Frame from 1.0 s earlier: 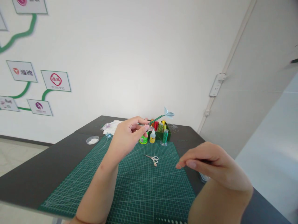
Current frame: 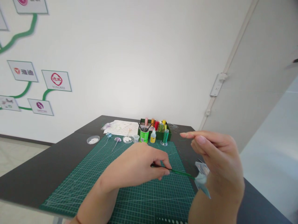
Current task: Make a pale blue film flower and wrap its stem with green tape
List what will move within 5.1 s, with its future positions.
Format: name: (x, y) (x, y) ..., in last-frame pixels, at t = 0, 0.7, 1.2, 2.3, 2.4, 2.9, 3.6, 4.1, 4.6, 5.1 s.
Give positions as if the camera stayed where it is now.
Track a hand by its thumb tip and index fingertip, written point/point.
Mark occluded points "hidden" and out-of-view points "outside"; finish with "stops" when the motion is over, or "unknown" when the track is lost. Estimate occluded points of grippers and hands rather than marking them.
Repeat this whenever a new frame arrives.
pale blue film flower with green stem: (184, 175) (196, 176) (192, 182) (193, 183) (194, 181) (198, 176) (196, 166) (174, 124) (169, 118) (169, 119)
left hand: (165, 172)/(167, 175) (171, 176)/(168, 178) (171, 175)/(169, 184) (171, 175)/(169, 184) (172, 174)/(169, 182) (169, 174)/(169, 173) (167, 164)/(169, 161) (156, 135)/(157, 131) (157, 130)/(158, 131) (160, 130)/(161, 132)
right hand: (193, 135)/(181, 135) (173, 132)/(165, 137) (183, 128)/(173, 131) (182, 127)/(172, 129) (181, 127)/(171, 130) (174, 131)/(166, 135) (173, 134)/(166, 138) (175, 143)/(172, 154) (196, 127)/(190, 133) (182, 126)/(175, 128)

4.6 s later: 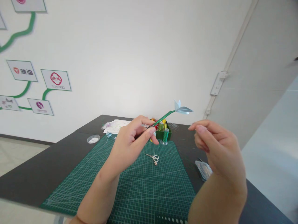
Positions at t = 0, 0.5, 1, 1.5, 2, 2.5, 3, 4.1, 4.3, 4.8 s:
pale blue film flower with green stem: (166, 116) (167, 117) (175, 124) (175, 124) (176, 121) (175, 121) (177, 121) (179, 125) stops
left hand: (153, 129)/(155, 129) (157, 128)/(158, 130) (163, 135)/(162, 138) (163, 135)/(163, 138) (164, 132)/(166, 134) (164, 132)/(165, 134) (166, 132)/(167, 135) (166, 135)/(167, 139) (165, 137)/(167, 140) (167, 135)/(167, 139)
right hand: (195, 126)/(189, 131) (180, 125)/(173, 126) (165, 129)/(159, 129) (165, 129)/(163, 129) (168, 126)/(165, 125) (166, 126)/(163, 125) (166, 127)/(163, 125) (176, 126)/(173, 122) (177, 127)/(173, 124) (177, 127)/(173, 120)

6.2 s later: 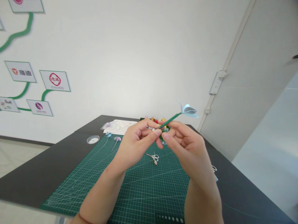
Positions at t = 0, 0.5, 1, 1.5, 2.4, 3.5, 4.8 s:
pale blue film flower with green stem: (171, 119) (166, 116) (163, 132) (168, 159) (179, 146) (160, 115) (171, 150)
left hand: (162, 130)/(161, 134) (158, 127)/(160, 127) (153, 137)/(153, 140) (154, 157)/(155, 163) (158, 150)/(154, 156) (150, 127)/(150, 126) (158, 151)/(158, 154)
right hand: (162, 133)/(158, 128) (166, 133)/(163, 137) (167, 141)/(164, 145) (175, 129)/(173, 126) (158, 129)/(155, 130) (171, 121)/(169, 121) (189, 139)/(174, 136)

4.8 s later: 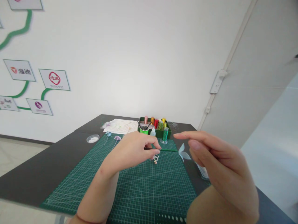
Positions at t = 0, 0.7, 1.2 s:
pale blue film flower with green stem: (171, 151) (183, 159) (159, 115)
left hand: (158, 152)/(158, 154) (164, 161)/(161, 164) (147, 126)/(143, 127)
right hand: (190, 140)/(175, 137) (169, 124)/(161, 126) (160, 135)/(153, 139)

